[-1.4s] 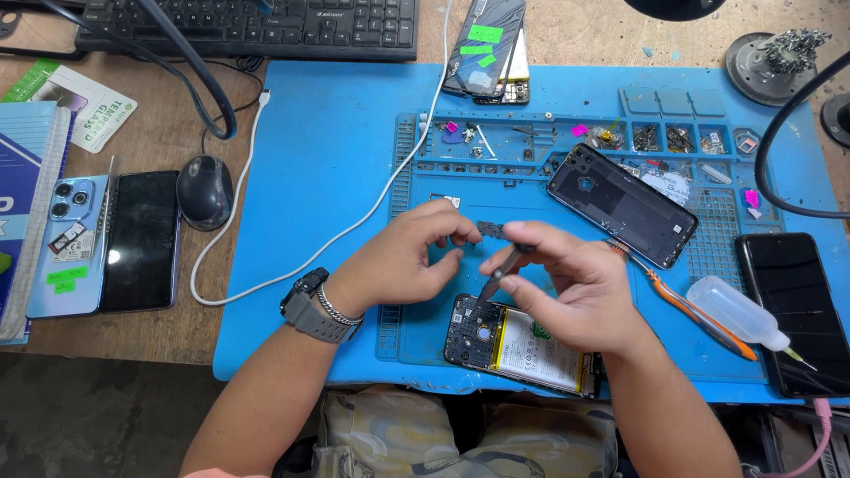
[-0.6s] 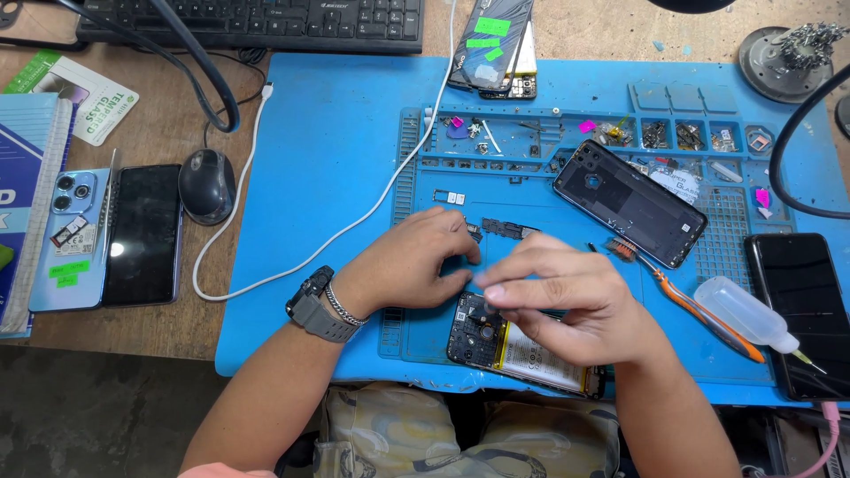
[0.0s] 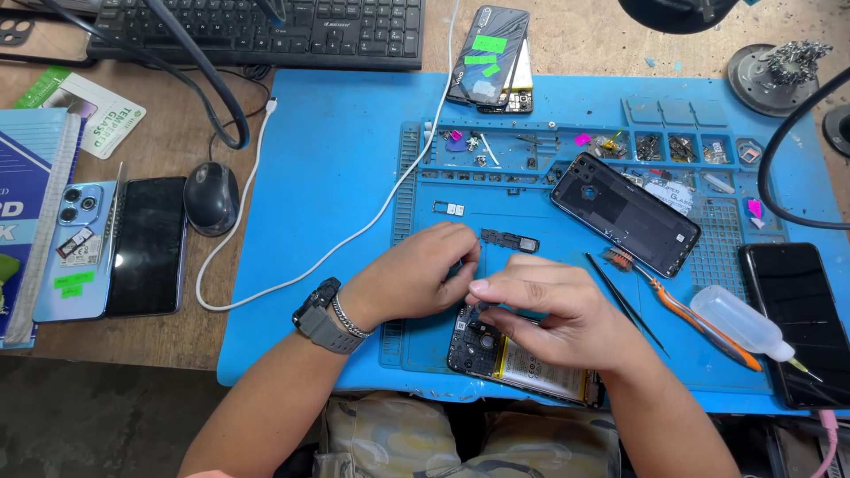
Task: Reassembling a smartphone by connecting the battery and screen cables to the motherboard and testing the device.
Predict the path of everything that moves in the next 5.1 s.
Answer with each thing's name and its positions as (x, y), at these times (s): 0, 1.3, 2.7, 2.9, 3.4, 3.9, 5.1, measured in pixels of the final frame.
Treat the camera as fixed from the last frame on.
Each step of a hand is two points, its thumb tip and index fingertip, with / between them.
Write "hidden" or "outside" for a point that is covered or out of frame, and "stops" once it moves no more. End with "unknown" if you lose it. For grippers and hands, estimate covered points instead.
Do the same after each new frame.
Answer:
precision screwdriver: (481, 303) (505, 258) (480, 333) (473, 341) (493, 311) (512, 281) (516, 257)
left hand: (478, 270)/(467, 274) (469, 282)/(494, 259) (479, 285)/(472, 293) (482, 268)/(475, 278) (474, 269)/(492, 273) (475, 270)/(486, 272) (472, 278)/(494, 253)
right hand: (488, 316)/(468, 288) (508, 265)/(522, 215) (475, 344)/(461, 322) (482, 350)/(466, 336) (481, 364)/(468, 350) (515, 293)/(528, 244) (510, 265)/(530, 219)

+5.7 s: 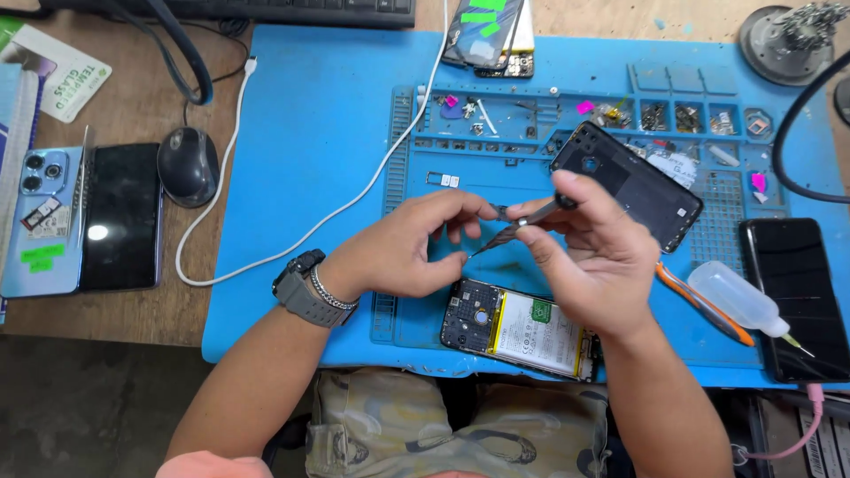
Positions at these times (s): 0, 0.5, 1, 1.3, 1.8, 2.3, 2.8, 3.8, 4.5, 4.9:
opened smartphone with exposed battery: (519, 329) (519, 329) (519, 329) (519, 329) (519, 329) (519, 329) (519, 329) (525, 344) (434, 318) (434, 318)
precision screwdriver: (518, 227) (517, 243) (492, 254) (486, 258) (481, 284) (486, 268) (562, 249) (597, 288) stops
left hand: (464, 255)/(495, 216) (448, 279)/(472, 272) (448, 288)/(466, 279) (449, 291)/(467, 277) (449, 293)/(466, 279) (451, 290)/(468, 274) (433, 203)/(443, 196) (518, 386)/(545, 313) (451, 213)/(463, 195) (463, 214)/(475, 218)
right hand: (523, 236)/(555, 174) (518, 254)/(535, 195) (493, 268)/(502, 214) (488, 272)/(491, 221) (473, 293)/(476, 264) (493, 276)/(491, 242) (574, 273)/(564, 226) (629, 412)/(631, 401) (579, 414)/(578, 405) (583, 381)/(584, 368)

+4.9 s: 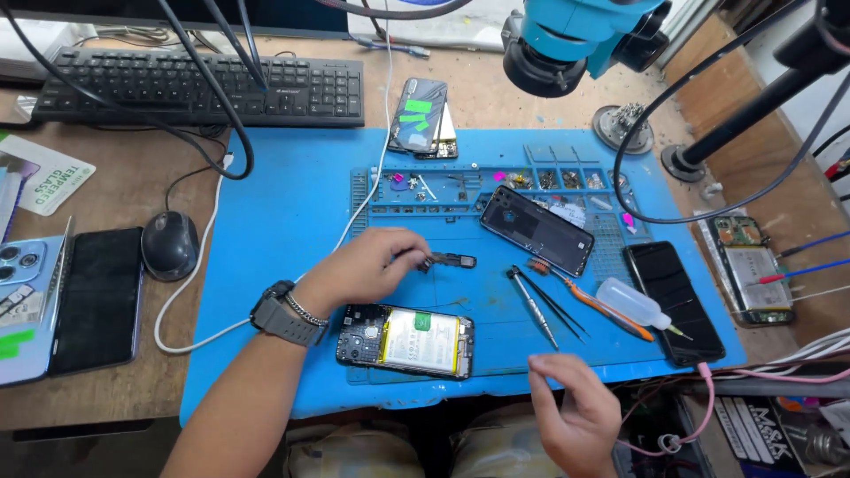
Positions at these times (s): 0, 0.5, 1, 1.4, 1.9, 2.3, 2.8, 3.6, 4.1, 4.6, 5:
small charging port circuit board: (425, 263) (450, 317) (475, 339) (469, 335) stops
left hand: (422, 255)/(431, 260) (455, 303)/(456, 307) (449, 350)/(459, 319) (449, 355)/(464, 322) (446, 354)/(466, 320) (449, 356)/(471, 337) (451, 351)/(468, 323) (445, 351)/(459, 332) (449, 347)/(465, 330) stops
right hand: (533, 372)/(531, 362) (461, 342)/(459, 321) (475, 364)/(477, 350) (462, 364)/(464, 349) (465, 361)/(468, 350) (464, 363)/(467, 348) (469, 358)/(474, 339) (468, 357)/(474, 342) (465, 356)/(471, 342) (466, 356)/(470, 342) (466, 353)/(472, 335)

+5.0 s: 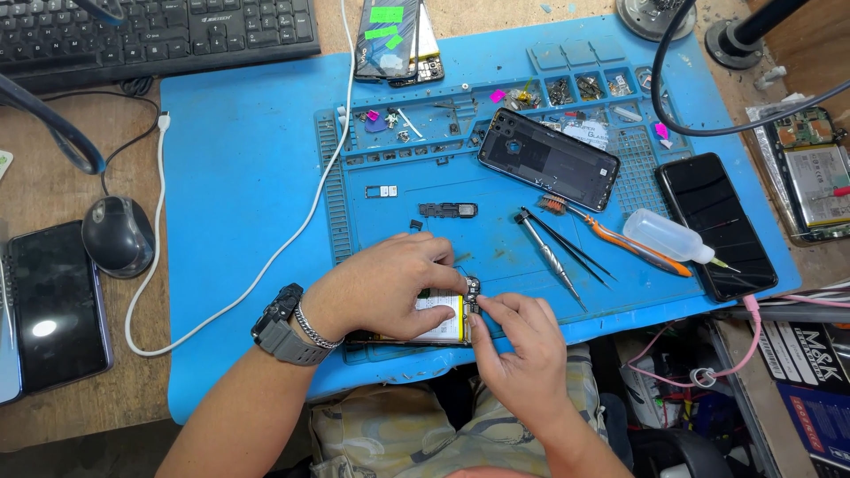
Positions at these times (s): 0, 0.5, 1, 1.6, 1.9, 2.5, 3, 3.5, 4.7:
opened smartphone with exposed battery: (418, 316) (416, 316) (414, 317) (414, 313) (412, 309) (417, 311) (407, 309) (417, 310) (442, 290)
left hand: (450, 315)/(464, 298) (449, 314)/(467, 296) (448, 316)/(465, 294) (455, 322)/(458, 302) (458, 325)/(457, 300) (443, 327)/(461, 291) (464, 338)/(460, 304) (454, 358)/(464, 293) (419, 271)/(433, 259)
right hand: (473, 320)/(478, 298) (470, 314)/(472, 295) (469, 323)/(468, 295) (507, 319)/(501, 301) (506, 317)/(500, 298) (502, 316)/(497, 301) (501, 315)/(496, 301) (498, 321)/(497, 296) (453, 305)/(451, 288)

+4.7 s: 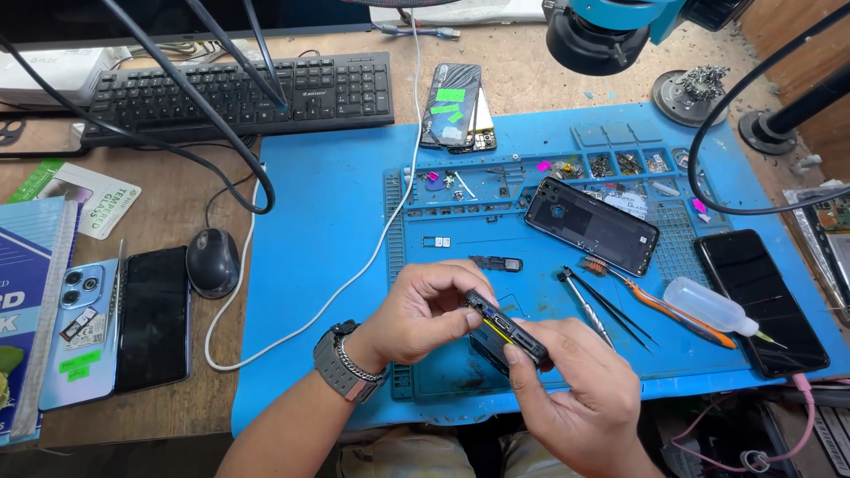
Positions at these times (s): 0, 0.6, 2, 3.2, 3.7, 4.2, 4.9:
opened smartphone with exposed battery: (502, 332) (511, 345) (499, 344) (607, 405) (603, 402) stops
pink charging cable: hidden hidden outside (692, 446) (681, 440) hidden hidden
left hand: (482, 314)/(494, 304) (488, 327)/(499, 321) (483, 318)/(500, 311) (644, 395)/(651, 398) (636, 394)/(643, 396) (630, 397)/(646, 406) (620, 399)/(636, 403)
right hand: (513, 346)/(511, 330) (522, 359)/(516, 336) (798, 376)/(801, 373) (675, 443)/(666, 427) (672, 447)/(658, 427) (650, 464)/(632, 428) (633, 454)/(628, 430)

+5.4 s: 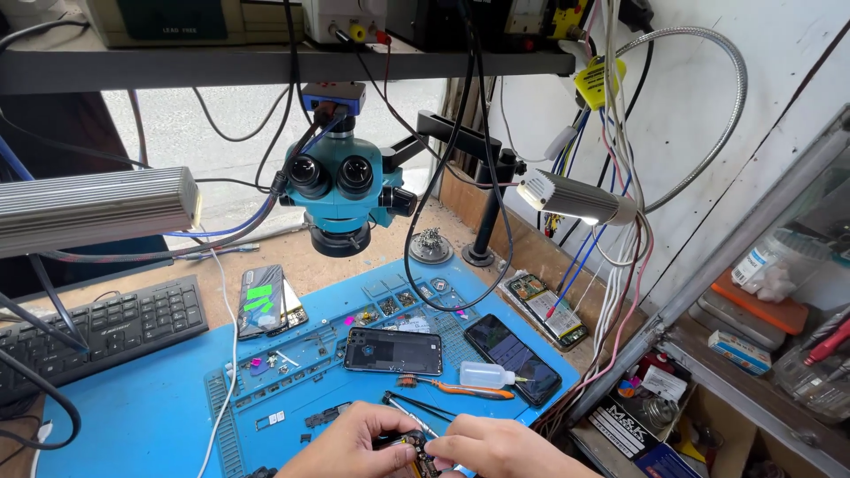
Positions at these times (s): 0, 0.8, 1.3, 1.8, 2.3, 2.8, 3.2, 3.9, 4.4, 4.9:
opened smartphone with exposed battery: (408, 457) (408, 459) (446, 464) (401, 462) (418, 470) outside outside outside outside outside
pink charging cable: hidden (446, 464) (483, 466) outside (475, 420) (457, 400) (458, 393) (446, 402) (436, 408) (436, 405)
left hand: (419, 445)/(436, 445) (416, 447)/(432, 446) (439, 471)/(450, 452) outside (418, 437)/(433, 429) (415, 431)/(426, 429) (418, 430)/(430, 429) (417, 452)/(428, 453) (417, 465)/(427, 468) (420, 465)/(424, 467)
right hand: outside/(427, 457) (447, 474)/(437, 452) (473, 471)/(470, 459) outside/(486, 474) (468, 464)/(466, 394) (495, 461)/(539, 435) (448, 477)/(440, 461) outside/(443, 477) outside outside

